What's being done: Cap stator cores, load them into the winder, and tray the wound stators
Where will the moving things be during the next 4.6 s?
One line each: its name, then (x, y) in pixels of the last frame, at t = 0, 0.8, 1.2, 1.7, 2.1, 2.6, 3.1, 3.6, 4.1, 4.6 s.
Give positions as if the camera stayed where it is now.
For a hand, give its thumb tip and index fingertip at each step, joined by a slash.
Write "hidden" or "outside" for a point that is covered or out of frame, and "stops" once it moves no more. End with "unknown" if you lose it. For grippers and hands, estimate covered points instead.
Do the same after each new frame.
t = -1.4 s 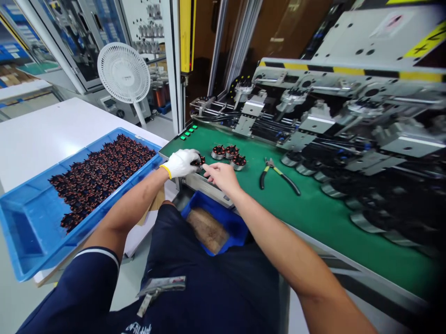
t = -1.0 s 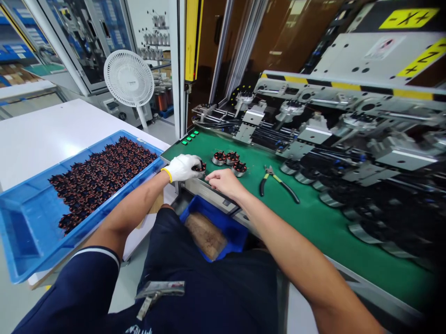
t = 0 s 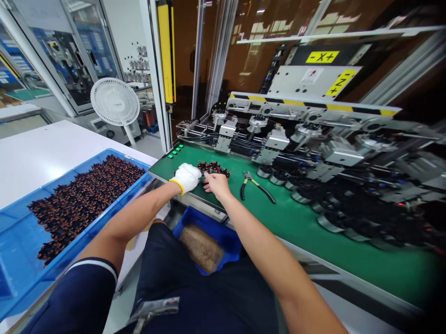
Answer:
copper-wound stator: (203, 169) (198, 177) (190, 177) stops
copper-wound stator: (214, 168) (214, 168) (211, 168) (210, 175) (209, 176) (208, 178) stops
copper-wound stator: (224, 173) (224, 173) (222, 175) (234, 178) (238, 175) (238, 175) (243, 178) (237, 176) (231, 176) (214, 205)
left hand: (199, 180)/(195, 177) (200, 183)/(196, 176) (205, 176)/(206, 165) (210, 182)/(206, 178) (210, 184)/(206, 177) (209, 188)/(204, 183) (246, 187)/(240, 171) (234, 187)/(237, 178) (228, 185)/(233, 175) (221, 219)/(221, 178)
right hand: (201, 174)/(202, 179) (210, 198)/(205, 197) (223, 180)/(221, 175) (225, 178)/(225, 175) (209, 176)/(210, 180) (231, 201)/(229, 199) (245, 172)/(245, 177) (249, 190)/(243, 189) (264, 194)/(266, 187) (246, 199)/(251, 185)

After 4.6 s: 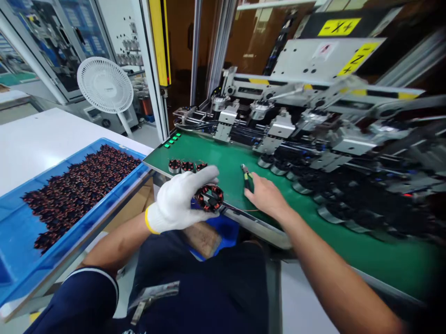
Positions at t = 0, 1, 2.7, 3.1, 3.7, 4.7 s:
copper-wound stator: (175, 166) (175, 166) (175, 166) (175, 166) (168, 161) (165, 217)
copper-wound stator: (209, 198) (188, 219) hidden hidden hidden hidden
green-and-black wire cutters: (248, 181) (225, 250) hidden (217, 185) (245, 188) (193, 250)
left hand: (216, 212)/(218, 168) (194, 232)/(190, 191) unknown
right hand: (245, 190)/(250, 175) (226, 285)/(218, 247) unknown

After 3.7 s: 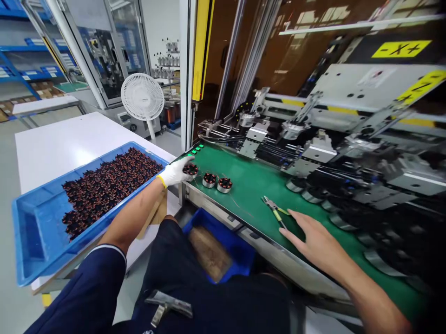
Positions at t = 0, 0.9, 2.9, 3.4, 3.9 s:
copper-wound stator: (190, 171) (186, 228) hidden hidden hidden
copper-wound stator: (209, 179) (209, 179) (209, 179) (206, 178) (193, 219)
green-and-black wire cutters: (277, 213) (221, 280) hidden (246, 298) (224, 280)
left hand: (192, 179)/(194, 158) (197, 238)/(189, 207) (151, 174)/(144, 156) (207, 186)/(210, 163) (200, 225)/(202, 204)
right hand: (280, 227)/(285, 211) (222, 315)/(218, 266) unknown

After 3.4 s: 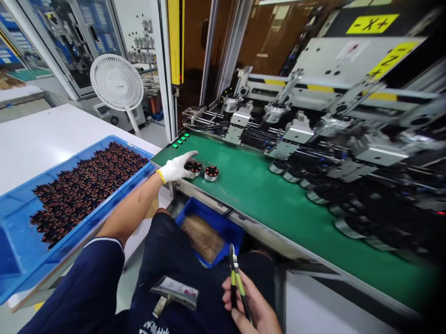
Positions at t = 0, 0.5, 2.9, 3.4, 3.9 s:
copper-wound stator: (193, 169) (180, 211) hidden hidden hidden
copper-wound stator: (211, 173) (211, 173) (211, 173) (209, 173) (191, 217)
green-and-black wire cutters: (236, 278) (213, 267) hidden (243, 280) (228, 266)
left hand: (193, 176)/(196, 153) (186, 217)/(187, 196) (96, 165)/(77, 156) (211, 184)/(218, 158) (205, 231)/(201, 197)
right hand: (231, 299)/(230, 270) (216, 302)/(211, 258) unknown

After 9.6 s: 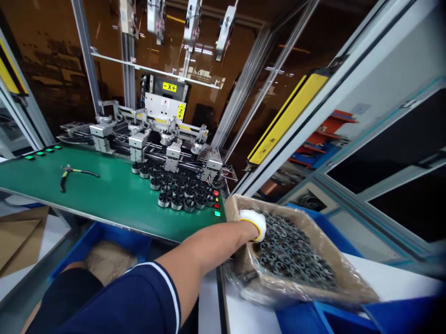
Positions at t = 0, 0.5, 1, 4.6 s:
bare steel stator core: hidden (277, 236) (259, 294) outside
left hand: (261, 236)/(267, 231) (287, 254)/(286, 227) (250, 318)/(263, 274) outside

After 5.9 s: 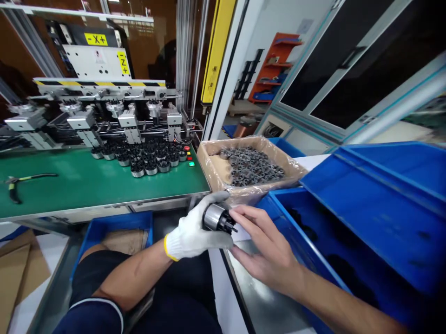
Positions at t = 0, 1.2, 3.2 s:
bare steel stator core: (214, 217) (213, 223) (231, 212)
black plastic stator cap: (227, 223) (224, 229) (239, 214)
left hand: (234, 246)/(225, 197) (226, 248)/(226, 211) (243, 229)/(228, 204)
right hand: (233, 235)/(230, 214) (229, 243)/(222, 229) (250, 227)/(244, 213)

